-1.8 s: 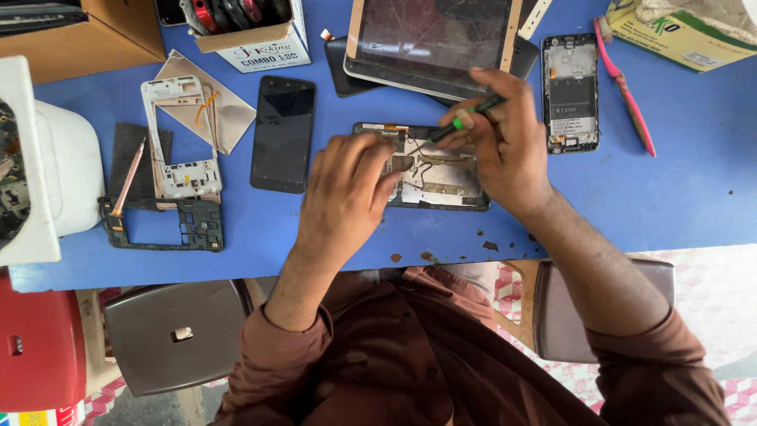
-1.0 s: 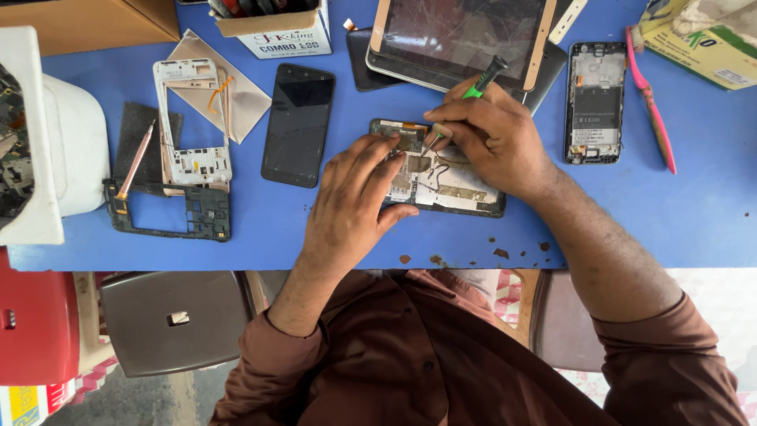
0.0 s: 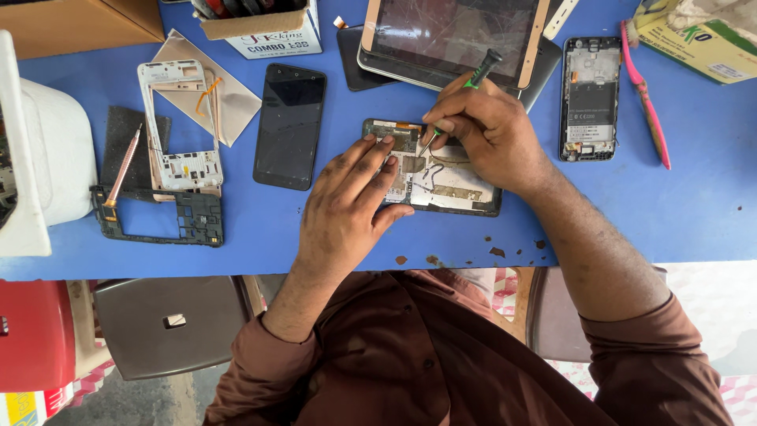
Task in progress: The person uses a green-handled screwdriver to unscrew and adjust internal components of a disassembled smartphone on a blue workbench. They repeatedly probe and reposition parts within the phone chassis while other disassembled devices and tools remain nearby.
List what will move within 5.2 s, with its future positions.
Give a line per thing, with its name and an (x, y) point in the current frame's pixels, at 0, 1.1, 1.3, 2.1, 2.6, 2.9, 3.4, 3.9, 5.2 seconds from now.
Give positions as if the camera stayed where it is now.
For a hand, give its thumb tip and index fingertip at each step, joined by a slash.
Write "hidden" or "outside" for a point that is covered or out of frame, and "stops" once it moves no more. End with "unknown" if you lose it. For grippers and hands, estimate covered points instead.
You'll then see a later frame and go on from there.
green-handled screwdriver: (460, 99) (460, 102) (470, 97) (483, 94) (489, 94) (493, 92) (498, 91) stops
left hand: (413, 212)/(393, 163) (413, 212)/(393, 163) (413, 213)/(393, 164) (416, 172)/(413, 162) (417, 145)/(408, 161) (412, 148)/(404, 161) (417, 157)/(408, 152) (411, 164)/(406, 168) (417, 159)/(410, 150)
right hand: (445, 116)/(433, 118) (443, 125)/(432, 128) (449, 112)/(439, 117) (469, 99)/(464, 95) (472, 95)/(467, 83) (476, 93)/(471, 80) (481, 89)/(478, 77) stops

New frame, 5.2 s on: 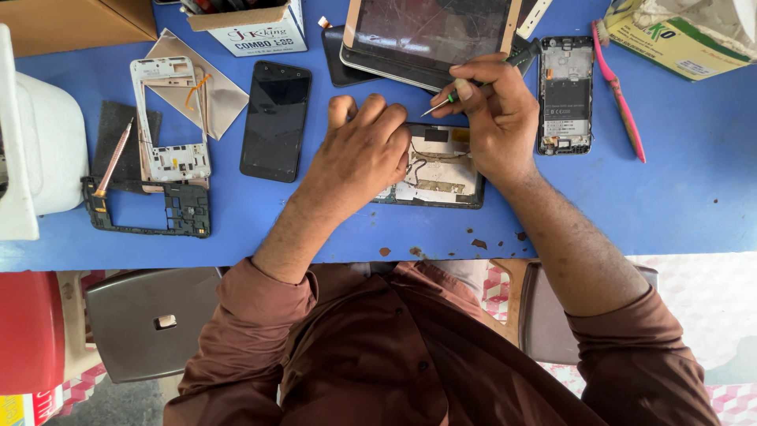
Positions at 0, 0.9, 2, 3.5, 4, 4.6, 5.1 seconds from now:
left hand: (402, 154)/(394, 145) (404, 152)/(401, 156) (400, 158)/(390, 156) (406, 151)/(395, 160) (404, 160)/(396, 152) (404, 156)/(400, 168) (413, 148)/(405, 160)

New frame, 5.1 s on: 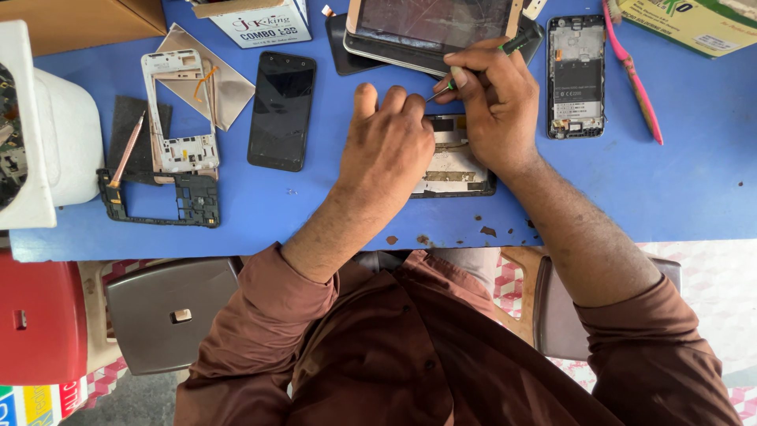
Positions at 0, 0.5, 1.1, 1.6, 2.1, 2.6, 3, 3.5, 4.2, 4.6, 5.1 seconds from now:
left hand: (415, 132)/(408, 144) (409, 134)/(405, 141) (408, 156)/(400, 151) (406, 141)/(401, 151) (414, 133)/(403, 145) (413, 137)/(406, 143) (404, 152)/(404, 145) (405, 156)/(399, 160) (409, 153)/(402, 158) (406, 150)/(403, 150) (405, 150)/(402, 150)

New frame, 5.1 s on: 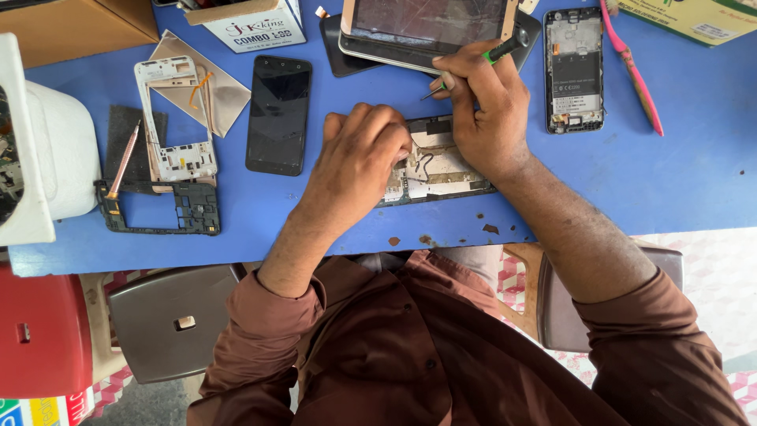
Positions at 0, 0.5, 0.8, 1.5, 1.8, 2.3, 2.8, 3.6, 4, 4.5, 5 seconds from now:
green-handled screwdriver: (472, 67) (495, 58) (538, 74) (590, 182) (592, 179) (590, 184) (590, 184) (582, 181) (581, 159) (570, 136) (565, 136)
left hand: (405, 152)/(401, 152) (365, 169)/(349, 143) (387, 238)/(349, 143) (388, 228)/(354, 134) (390, 225)/(356, 133) (400, 222)/(362, 130) (408, 225)/(362, 133) (418, 227)/(391, 124) (397, 220)/(358, 131) (387, 215)/(349, 127) (386, 214)/(361, 118)
right hand: (452, 68)/(439, 62) (471, 56)/(466, 48) (515, 71)/(529, 50) (587, 173)/(596, 160) (588, 167)/(593, 155) (583, 171)/(589, 161) (584, 171)/(589, 164) (570, 172)/(577, 162) (560, 161)/(590, 131) (543, 133)/(557, 131) (539, 134)/(554, 132)

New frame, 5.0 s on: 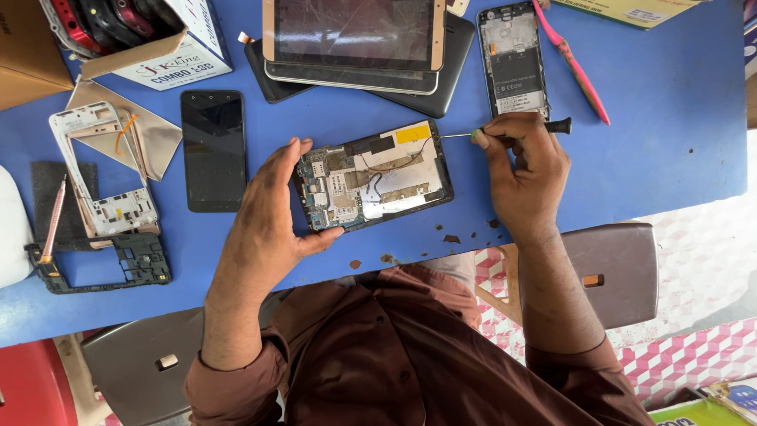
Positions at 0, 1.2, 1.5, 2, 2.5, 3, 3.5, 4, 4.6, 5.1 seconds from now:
green-handled screwdriver: (506, 131) (507, 133) (506, 138) (545, 204) (529, 216) (528, 221) (480, 211) (475, 200) (474, 208) (474, 210)
opened smartphone chassis with circuit board and yellow tape: (373, 176) (370, 171) (369, 178) (370, 201) (364, 204) (365, 199) (358, 190) stops
left hand: (342, 231)/(294, 142) (419, 230)/(409, 118) (425, 217)/(428, 109) (418, 273)/(421, 181) (414, 277)/(410, 184) (413, 274)/(419, 183) (410, 245)/(422, 165) (411, 248)/(417, 144) (410, 239)/(412, 149) (409, 240)/(409, 150)
right hand: (481, 131)/(494, 129) (488, 134)/(495, 132) (487, 139)/(495, 136) (519, 208)/(537, 198) (501, 214)/(520, 210) (496, 207)/(506, 214) (458, 199)/(456, 198) (459, 194)/(450, 183) (453, 194)/(456, 194) (452, 196)/(460, 198)

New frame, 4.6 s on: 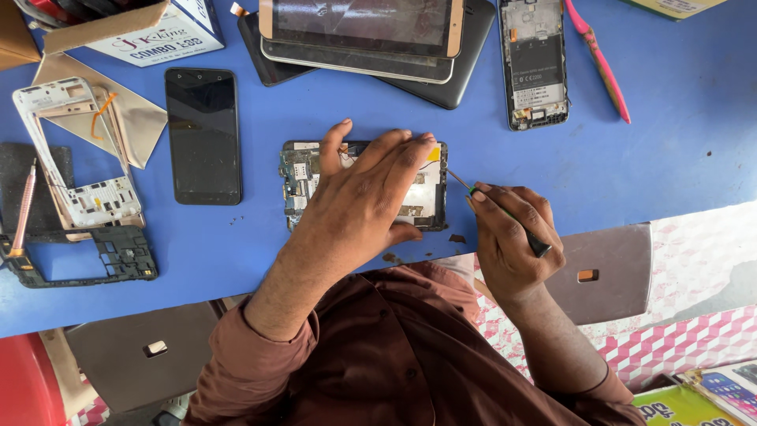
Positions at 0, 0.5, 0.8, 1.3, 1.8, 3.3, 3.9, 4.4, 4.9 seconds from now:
green-handled screwdriver: (496, 209) (495, 211) (494, 208) (497, 206) (499, 204) (497, 205) (519, 171) (611, 157) (679, 173)
left hand: (422, 238)/(432, 143) (421, 238)/(428, 144) (420, 237)/(426, 143) (419, 236)/(424, 140) (418, 235)/(423, 139) (419, 234)/(425, 140) (414, 247)/(428, 143) (417, 191)/(411, 192) (419, 180)/(418, 181)
right hand: (473, 193)/(477, 194) (471, 194)/(481, 198) (470, 195)/(482, 197) (472, 190)/(483, 195) (475, 188)/(485, 192) (473, 188)/(481, 193) (501, 171)/(525, 156) (602, 138)/(601, 153) (681, 168)/(627, 146)

